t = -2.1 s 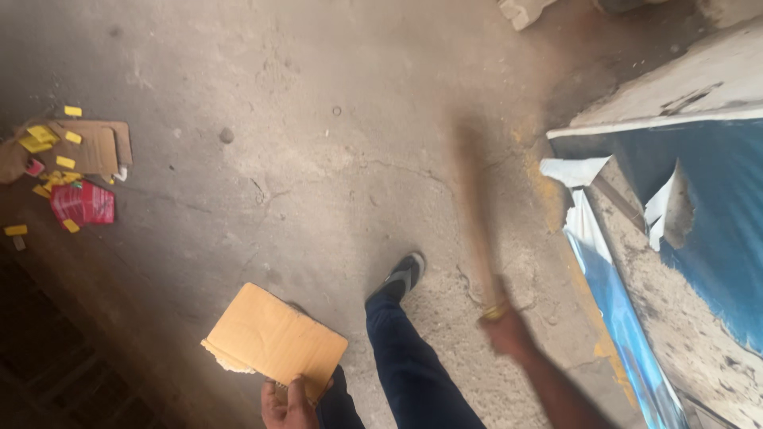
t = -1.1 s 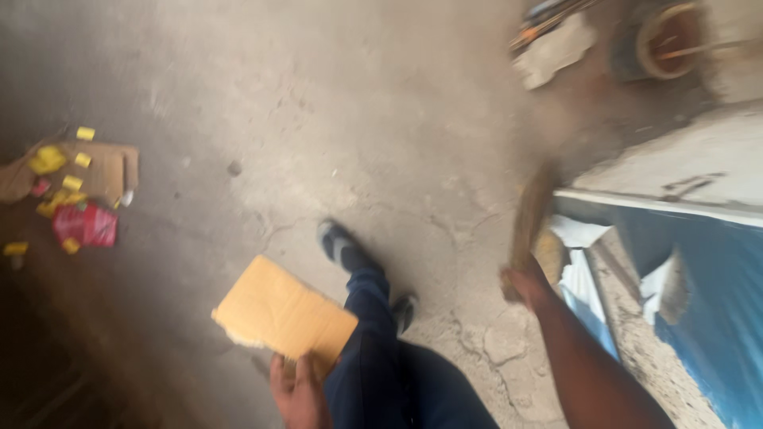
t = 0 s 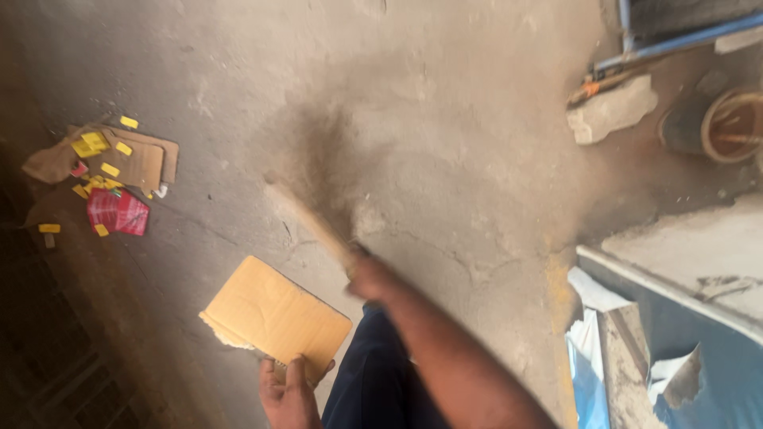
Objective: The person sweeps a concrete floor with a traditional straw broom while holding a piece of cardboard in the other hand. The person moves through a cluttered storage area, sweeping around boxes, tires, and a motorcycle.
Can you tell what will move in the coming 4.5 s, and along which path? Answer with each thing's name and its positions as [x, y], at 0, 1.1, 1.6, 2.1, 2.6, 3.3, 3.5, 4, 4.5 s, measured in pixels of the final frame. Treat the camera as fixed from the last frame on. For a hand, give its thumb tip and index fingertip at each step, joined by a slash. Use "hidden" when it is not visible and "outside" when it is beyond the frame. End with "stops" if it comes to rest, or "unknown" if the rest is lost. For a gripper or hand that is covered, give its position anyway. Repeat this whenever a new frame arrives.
straw broom: [317, 220] [469, 95] [315, 133] outside [228, 125] [248, 67] [200, 46] [346, 71] outside
small torn cardboard piece: [277, 317] [300, 273] [326, 253] [314, 204] [208, 197] [208, 188] [180, 165] [228, 165] [219, 98]
left hand: [299, 357]/[285, 339] [334, 307]/[321, 290] [363, 281]/[347, 269] [343, 228]/[330, 221] [245, 220]/[235, 212] [237, 206]/[233, 203] [211, 186]/[207, 183] [258, 186]/[250, 184] [253, 127]/[243, 124]
right hand: [354, 286]/[353, 257] [501, 201]/[514, 165] [384, 191]/[373, 158] [549, 81]/[554, 75] [315, 197]/[312, 152] [302, 125]/[303, 110] [317, 124]/[306, 82] [367, 147]/[361, 125] [534, 71]/[536, 60]

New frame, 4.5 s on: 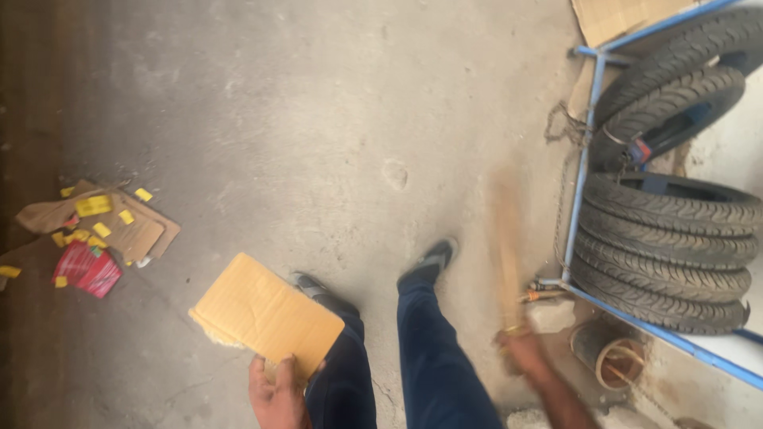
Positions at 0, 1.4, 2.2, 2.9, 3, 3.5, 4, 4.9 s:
straw broom: [508, 262] [542, 117] [469, 65] [345, 43] [469, 3] [310, 55] outside outside
small torn cardboard piece: [267, 313] [390, 217] [302, 155] [290, 115] [303, 122] [345, 81] [398, 25] outside
flattened cardboard box with white label: [626, 17] [626, 17] [626, 17] [626, 17] [626, 17] [626, 17] [642, 1] [637, 8]
left hand: [288, 357]/[277, 337] [417, 252]/[400, 239] [334, 183]/[318, 176] [326, 143]/[310, 140] [336, 148]/[318, 144] [387, 101]/[366, 103] [432, 43]/[411, 47] outside
right hand: [498, 329]/[502, 316] [556, 213]/[571, 179] [497, 159]/[509, 126] [443, 134]/[443, 102] [504, 100]/[516, 75] [410, 92]/[387, 69] outside outside

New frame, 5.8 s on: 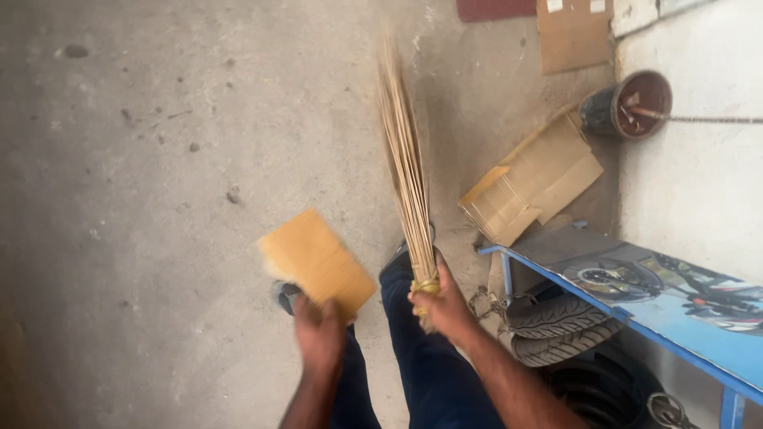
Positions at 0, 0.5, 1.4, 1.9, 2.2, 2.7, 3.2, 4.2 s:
straw broom: [408, 179] [443, 117] [392, 149] [370, 116] [338, 95] [303, 130] [155, 179] outside
small torn cardboard piece: [316, 262] [428, 156] [427, 197] [412, 185] [395, 187] [377, 205] [270, 238] [174, 55]
flattened cardboard box with white label: [533, 179] [533, 179] [537, 178] [512, 135] [452, 114] [472, 84] [314, 104] outside
left hand: [331, 300]/[318, 285] [442, 196]/[430, 181] [412, 217]/[400, 202] [394, 215]/[381, 195] [384, 218]/[366, 199] [372, 241]/[352, 222] [267, 276]/[245, 261] [207, 79]/[193, 75]
right hand: [410, 292]/[433, 246] [452, 237]/[470, 206] [475, 181]/[476, 191] [537, 198]/[543, 189] [510, 166]/[513, 157] [501, 137]/[503, 129] [353, 93]/[351, 85] outside

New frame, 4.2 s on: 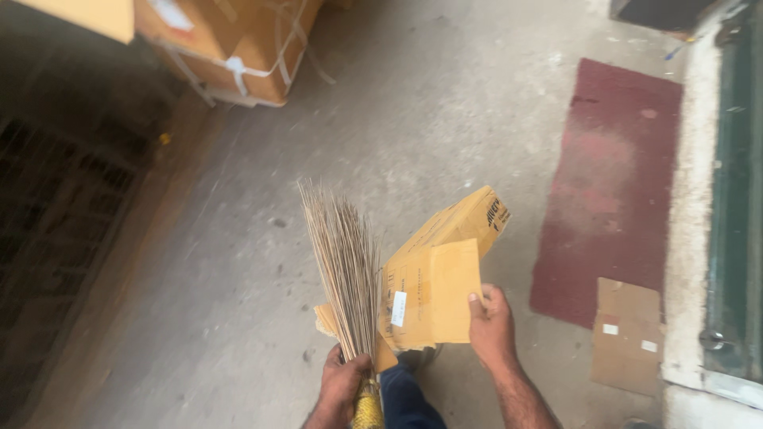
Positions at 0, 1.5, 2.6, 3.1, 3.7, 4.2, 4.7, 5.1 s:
straw broom: [346, 286] outside outside outside outside outside outside outside
small torn cardboard piece: [355, 336] outside outside outside outside outside outside outside
flattened cardboard box with white label: [439, 272] [526, 9] outside outside outside outside outside outside
left hand: [367, 363]/[357, 344] outside outside outside outside outside outside outside
right hand: [471, 295]/[470, 289] outside outside outside outside outside outside outside

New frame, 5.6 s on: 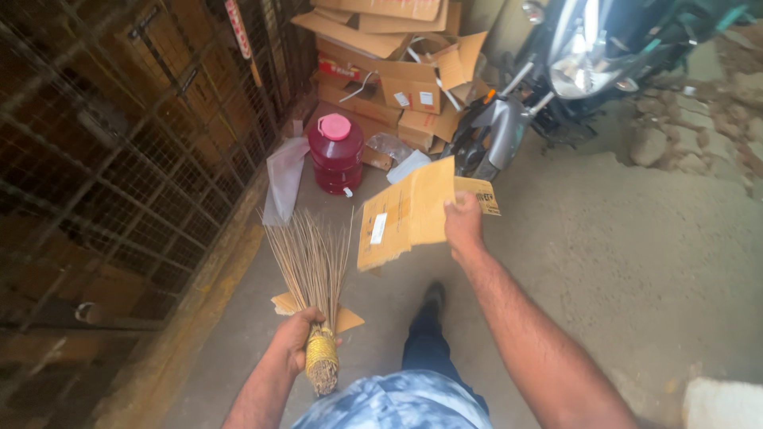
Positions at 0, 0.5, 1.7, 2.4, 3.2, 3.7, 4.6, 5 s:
straw broom: [314, 288] [364, 226] [400, 307] [435, 188] [394, 213] [362, 276] [290, 275] outside
small torn cardboard piece: [334, 316] [395, 245] [423, 332] [454, 349] [417, 337] [393, 371] [395, 426] outside
flattened cardboard box with white label: [415, 212] [429, 106] [480, 61] [480, 61] [480, 61] [480, 61] hidden hidden
small white plastic bag: [408, 166] [408, 166] [408, 166] [412, 169] [387, 182] [401, 185] stops
left hand: [321, 314]/[326, 314] [381, 251]/[384, 256] [453, 314]/[446, 314] [473, 346]/[463, 350] [445, 333]/[435, 337] [417, 378]/[408, 377] [413, 421]/[406, 424] outside
right hand: [446, 201]/[451, 195] [484, 59]/[478, 58] [492, 321]/[460, 310] [450, 199]/[454, 195] [415, 223]/[424, 222] [407, 276]/[392, 261] [313, 295]/[311, 284] [317, 376]/[287, 376]

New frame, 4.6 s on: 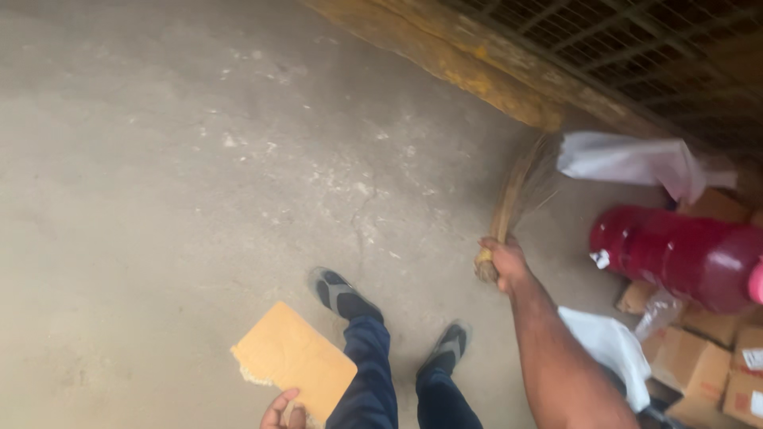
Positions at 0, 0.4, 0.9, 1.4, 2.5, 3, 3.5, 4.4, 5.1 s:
straw broom: [513, 203] [287, 184] [285, 144] [296, 57] [210, 192] [266, 235] [289, 309] [204, 379] outside
small torn cardboard piece: [293, 360] [276, 368] [292, 368] [329, 307] [338, 301] [383, 349] outside outside outside
left hand: [300, 394]/[296, 379] [288, 396]/[284, 383] [313, 390]/[306, 379] [355, 332]/[343, 323] [372, 321]/[354, 322] [414, 361]/[400, 370] outside outside outside
right hand: [479, 241]/[491, 230] [367, 260]/[367, 210] [386, 198]/[383, 155] [369, 109]/[368, 70] [305, 193]/[289, 165] [339, 261]/[326, 226] [331, 269]/[335, 266] [256, 370]/[265, 360] outside

